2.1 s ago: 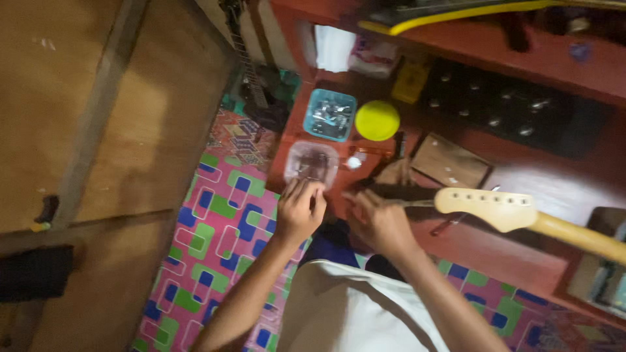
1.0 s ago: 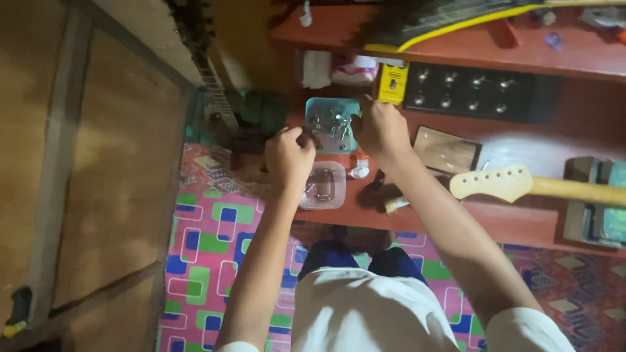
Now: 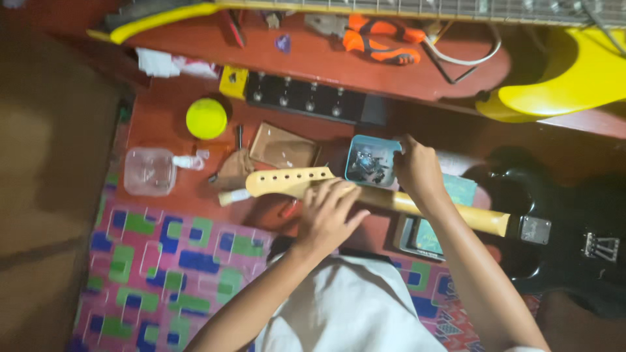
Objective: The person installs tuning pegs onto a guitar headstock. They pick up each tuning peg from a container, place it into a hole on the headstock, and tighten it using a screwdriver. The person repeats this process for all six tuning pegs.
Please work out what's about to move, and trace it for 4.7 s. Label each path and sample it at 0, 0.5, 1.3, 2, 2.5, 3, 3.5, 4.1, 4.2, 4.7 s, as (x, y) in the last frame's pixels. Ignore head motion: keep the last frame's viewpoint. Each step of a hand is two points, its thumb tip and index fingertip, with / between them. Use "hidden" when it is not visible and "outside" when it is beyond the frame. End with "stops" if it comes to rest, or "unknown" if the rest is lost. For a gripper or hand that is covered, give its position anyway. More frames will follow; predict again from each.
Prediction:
chrome tuning peg: hidden hidden hidden hidden (374, 169) (331, 187) (330, 186) (321, 180) stops
left hand: (366, 210)/(359, 189) (372, 208)/(378, 198) (375, 212)/(381, 196) (362, 238)/(368, 228) (339, 229)/(344, 226) (328, 198)/(325, 188) (329, 185)/(325, 177) (325, 174)/(323, 169) (323, 173)/(320, 169) (315, 184)/(314, 167)
right hand: (397, 153)/(393, 139) (391, 167)/(404, 149) (454, 237)/(483, 223) (381, 177)/(379, 180) (376, 174)/(382, 169) (338, 184)/(341, 188) (321, 184)/(319, 186) (329, 196)/(322, 184) (325, 194)/(321, 184) (330, 190)/(326, 183)

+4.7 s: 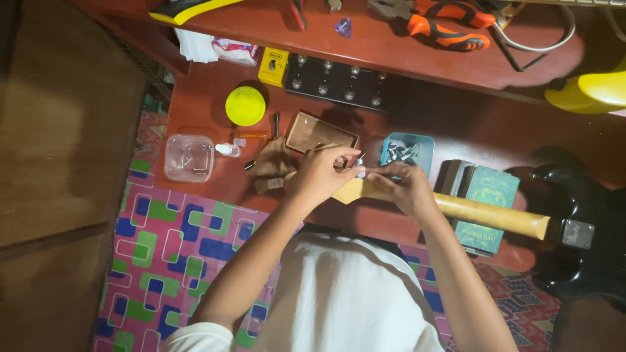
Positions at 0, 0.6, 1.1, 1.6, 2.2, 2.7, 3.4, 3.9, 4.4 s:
left hand: (359, 172)/(359, 154) (351, 171)/(345, 152) (268, 203)/(261, 207) (168, 186)/(168, 193) (160, 164)/(163, 156) (163, 150)/(163, 143) (402, 223)/(408, 219) (395, 227)/(396, 223) (363, 204)/(368, 200)
right hand: (370, 178)/(367, 172) (374, 192)/(378, 182) (273, 234)/(273, 227) (216, 183)/(220, 179) (177, 160)/(174, 153) (299, 206)/(302, 199) (429, 157)/(427, 162) (419, 157)/(418, 166) (425, 161)/(423, 167)

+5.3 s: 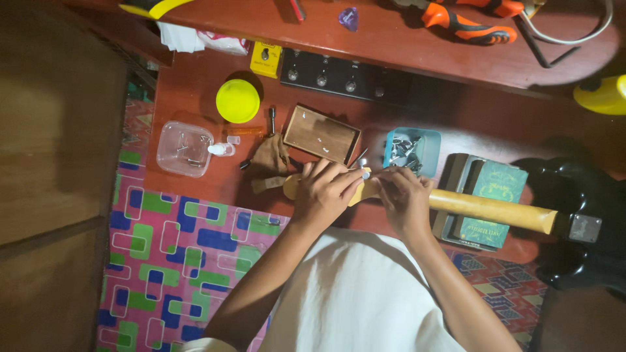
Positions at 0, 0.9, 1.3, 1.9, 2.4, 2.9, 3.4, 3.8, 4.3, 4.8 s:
left hand: (360, 178)/(365, 171) (361, 178)/(362, 173) (361, 178)/(365, 172) (360, 179)/(365, 172) (359, 180)/(365, 175) (349, 180)/(361, 176) (356, 178)/(362, 173) (306, 213)/(301, 209) (311, 211)/(308, 205) (331, 270)/(331, 261)
right hand: (373, 184)/(374, 180) (379, 181)/(381, 179) (371, 183)/(374, 178) (375, 187)/(375, 181) (379, 186)/(377, 182) (375, 183)/(377, 183) (368, 182)/(373, 180) (375, 182)/(373, 180) (374, 184)/(373, 176) (334, 274)/(334, 250)

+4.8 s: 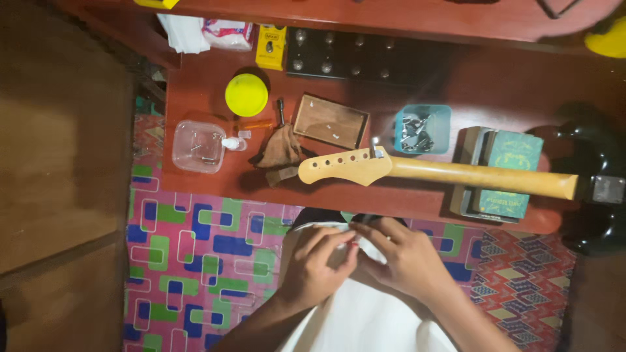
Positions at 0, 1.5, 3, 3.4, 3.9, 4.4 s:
red-handled screwdriver: hidden (451, 164) (429, 153) (425, 151) (423, 146) (423, 139)
left hand: (354, 243)/(353, 234) (385, 156)/(375, 137) (447, 161)/(449, 143) (441, 161)/(443, 145) (442, 155)/(450, 140) (435, 150)/(438, 134)
right hand: (357, 251)/(354, 227) (464, 165)/(449, 161) (421, 152)/(430, 149) (413, 154)/(426, 150) (414, 159)/(416, 143) (414, 145)/(426, 144)

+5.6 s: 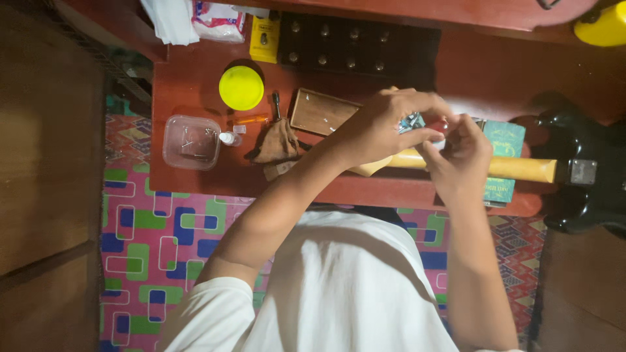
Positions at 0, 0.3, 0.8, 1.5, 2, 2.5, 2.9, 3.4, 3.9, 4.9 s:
chrome tuning peg: hidden hidden hidden hidden hidden hidden hidden hidden (421, 129) (372, 142)
red-handled screwdriver: (436, 127) (433, 133) (442, 130) (437, 125) (433, 127) (368, 120) (364, 116) (342, 113) (385, 126) (340, 123)
left hand: (442, 139)/(454, 124) (449, 143)/(460, 130) (460, 139)/(469, 124) (453, 135)/(453, 117) (448, 137)/(457, 116) (369, 130)/(376, 102) (367, 125)/(375, 102) (341, 117)/(352, 101) (421, 130)/(415, 119) (368, 133)/(361, 128)
right hand: (425, 133)/(436, 131) (423, 134)/(435, 134) (432, 133)/(442, 138) (427, 142)/(449, 139) (414, 136)/(433, 133) (385, 151)/(390, 145) (427, 126)/(426, 123) (424, 109)/(421, 107) (429, 139)/(422, 132) (378, 149)/(375, 142)

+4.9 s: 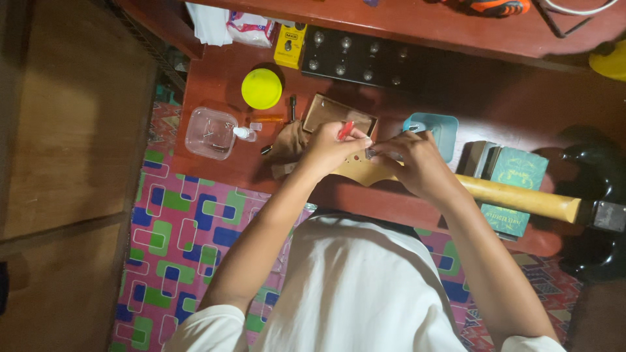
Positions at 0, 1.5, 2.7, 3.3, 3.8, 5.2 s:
red-handled screwdriver: (345, 131) (374, 187) (387, 183) (353, 178) (362, 160) (360, 161)
left hand: (370, 143)/(366, 138) (386, 183)/(385, 189) (401, 179)/(392, 189) (363, 173)/(359, 183) (364, 161)/(373, 149) (366, 163)/(371, 156)
right hand: (376, 160)/(374, 153) (429, 149)/(429, 155) (431, 150)/(437, 156) (430, 144)/(437, 153) (432, 142)/(441, 154) (378, 167)/(380, 160)

